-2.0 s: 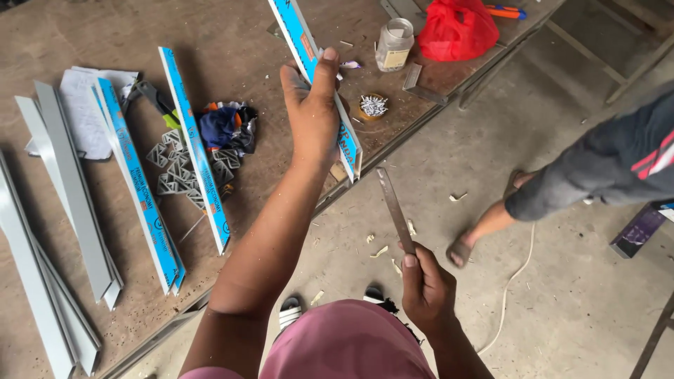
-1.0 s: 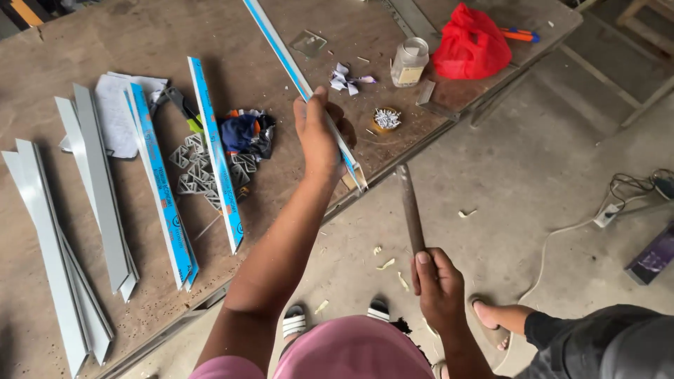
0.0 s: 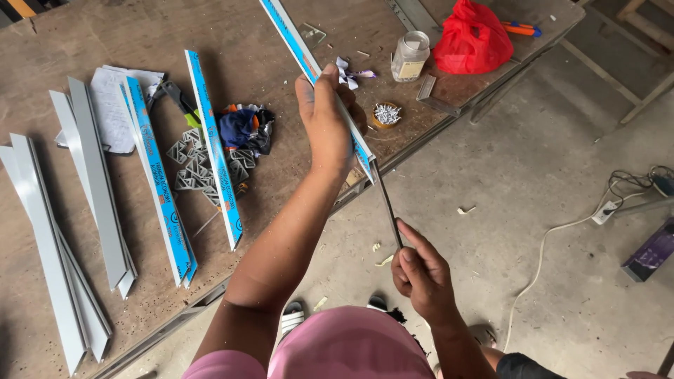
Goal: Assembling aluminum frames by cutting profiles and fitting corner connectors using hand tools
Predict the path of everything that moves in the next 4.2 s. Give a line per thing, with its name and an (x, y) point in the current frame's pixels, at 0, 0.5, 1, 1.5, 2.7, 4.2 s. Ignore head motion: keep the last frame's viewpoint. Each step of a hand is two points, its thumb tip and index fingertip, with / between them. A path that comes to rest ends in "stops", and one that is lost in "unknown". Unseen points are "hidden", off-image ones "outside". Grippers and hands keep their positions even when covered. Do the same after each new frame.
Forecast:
flat metal file: (389, 208) (385, 207) (380, 220) (409, 230) (410, 177) (320, 237)
mitered aluminum profile with blue film: (307, 65) (307, 62) (330, 68) (332, 54) (352, 73) (197, 131)
left hand: (329, 69)/(325, 90) (327, 67)/(324, 86) (348, 77)/(352, 81) (357, 49)/(330, 59) (371, 98)/(333, 62) (212, 204)/(213, 200)
right hand: (405, 254)/(401, 220) (400, 255)/(398, 219) (397, 264)/(389, 232) (418, 281)/(420, 252) (420, 211)/(422, 193) (313, 254)/(320, 238)

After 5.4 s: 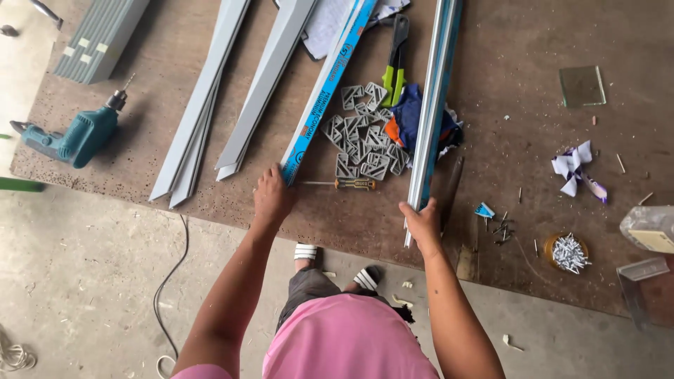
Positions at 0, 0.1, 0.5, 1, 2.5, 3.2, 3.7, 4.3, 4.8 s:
mitered aluminum profile with blue film: (430, 105) (430, 101) (436, 104) (461, 125) (265, 340) (196, 318) (244, 249) (144, 315) (116, 309)
mitered aluminum profile with blue film: (440, 100) (442, 99) (444, 110) (420, 131) stops
pair of blue-filmed aluminum profiles: (330, 84) (333, 73) (344, 48) (304, 81) stops
orange and black screwdriver: (343, 183) (343, 183) (343, 183) (343, 183) (343, 183) (343, 183) (343, 183) (342, 217) (303, 223)
gray corner connector: hidden hidden hidden (319, 141) (434, 280) (302, 260) (258, 240) (232, 223) (215, 236)
left hand: (298, 189)/(276, 167) (298, 181)/(281, 161) (307, 130)/(291, 101) (312, 154)/(313, 136) (338, 289)/(347, 280) (267, 284)/(274, 275) (252, 251)/(258, 249) (208, 215)/(233, 248) (190, 248)/(210, 253)
right hand: (399, 203)/(422, 198) (401, 206)/(425, 199) (404, 200)/(421, 210) (424, 212)/(426, 209) (431, 289)/(433, 263) (307, 242)/(308, 247) (341, 194)/(363, 175) (328, 206)/(334, 200) (379, 320)/(381, 329)

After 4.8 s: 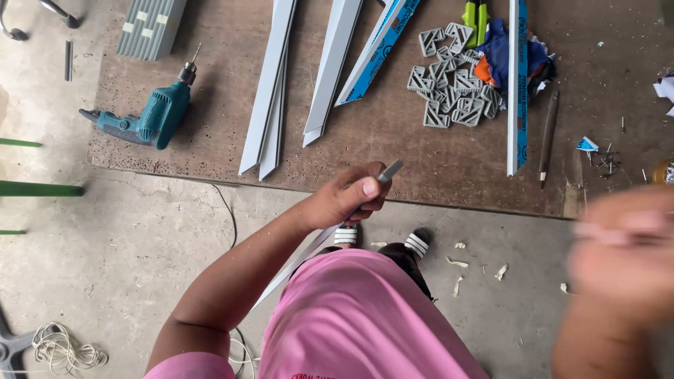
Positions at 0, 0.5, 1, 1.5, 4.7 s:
mitered aluminum profile with blue film: (300, 258) (287, 271) (364, 199) (374, 183) (353, 234)
orange and black screwdriver: (462, 155) (435, 160) (429, 177) hidden hidden
gray corner connector: (390, 172) (382, 179) (378, 204) (383, 190) (442, 116)
left hand: (376, 184)/(374, 195) (379, 194)/(382, 192) (386, 245)/(384, 176) (389, 232)/(379, 189) (459, 168)/(448, 93)
right hand: (597, 234)/(594, 245) (495, 213)/(481, 211) (531, 230)/(525, 232) outside/(638, 228) unknown

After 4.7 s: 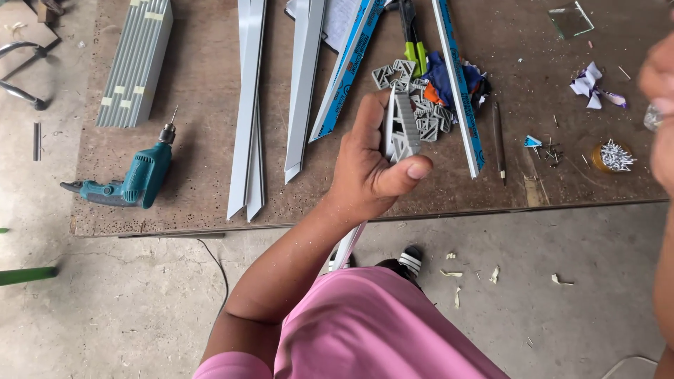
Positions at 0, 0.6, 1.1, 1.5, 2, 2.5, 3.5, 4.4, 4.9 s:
mitered aluminum profile with blue film: (351, 237) (358, 231) (358, 230) (289, 188) (298, 254) (322, 239) (289, 248) (370, 219) (332, 277)
orange and black screwdriver: hidden (460, 61) (433, 146) (420, 186) (367, 194) (402, 133) (399, 154) stops
gray corner connector: (404, 126) (415, 117) (414, 113) (70, 175) (150, 329) (162, 333) (186, 343) hidden hidden
gray corner connector: hidden hidden hidden hidden hidden hidden (405, 152) (397, 189) (393, 209)
left hand: (425, 162)/(406, 109) (434, 150)/(417, 97) (433, 144)/(415, 96) (52, 191)/(98, 167) (339, 248)/(328, 234) (345, 240)/(338, 230) (334, 226)/(330, 209) (385, 206)/(378, 225) (384, 207)/(382, 246)

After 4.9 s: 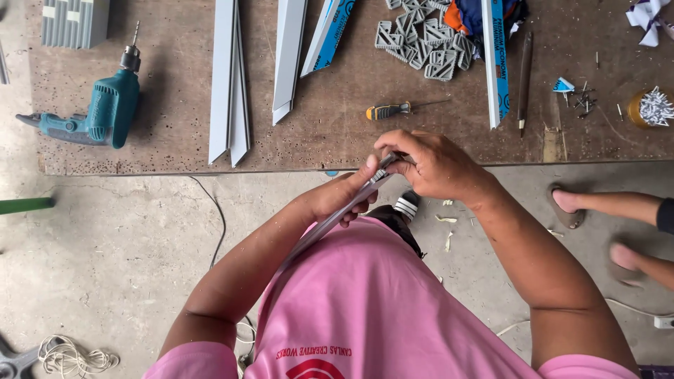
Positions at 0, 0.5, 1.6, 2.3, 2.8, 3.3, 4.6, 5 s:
mitered aluminum profile with blue film: (316, 234) (289, 240) (322, 268) (408, 286) (352, 241) (344, 122) (291, 181) (290, 177)
orange and black screwdriver: (402, 108) (400, 112) outside (548, 196) outside (448, 62) (392, 45) outside
gray corner connector: (388, 163) (351, 140) (402, 162) (463, 176) (410, 113) (367, 104) (349, 76) (342, 57)
left hand: (377, 160)/(373, 202) (329, 133)/(341, 179) (400, 186)/(379, 195) (454, 186)/(438, 211) (398, 128)/(396, 159) (381, 142)/(344, 128) (356, 97)/(338, 102) (344, 88)/(345, 90)
right hand: (384, 169)/(376, 146) (411, 120)/(417, 112) (560, 184)/(546, 210) (566, 207)/(559, 218) outside (516, 98)/(498, 104) (466, 83)/(474, 104) outside/(576, 44)

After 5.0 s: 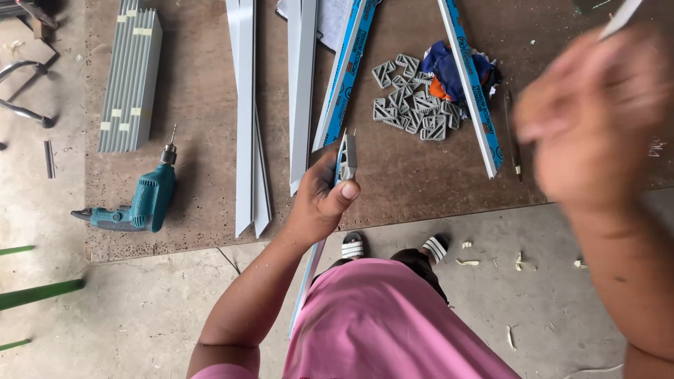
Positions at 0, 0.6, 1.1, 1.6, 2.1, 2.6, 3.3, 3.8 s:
mitered aluminum profile with blue film: (315, 256) (313, 249) (316, 250) (314, 247) (307, 237) (313, 233) (368, 229) (375, 234)
orange and black screwdriver: (627, 13) (432, 50) (635, 5) (610, 7) (415, 127) (408, 164) (418, 158) (418, 158)
gray corner connector: (349, 156) (343, 153) (347, 154) (343, 152) (323, 145) (332, 135) (417, 168) (413, 186)
left hand: (353, 182)/(354, 176) (352, 178)/(351, 173) (355, 176)/(354, 171) (350, 179)/(348, 173) (277, 139)/(358, 162) (289, 124)/(374, 170) (418, 161)/(415, 192) (420, 178)/(405, 214)
right hand: (538, 89)/(529, 136) (504, 108)/(491, 118) (565, 56)/(555, 82) (609, 27)/(575, 57) (434, 148)/(430, 163) (419, 179)/(425, 185) (433, 181)/(435, 167) (429, 192)/(428, 189)

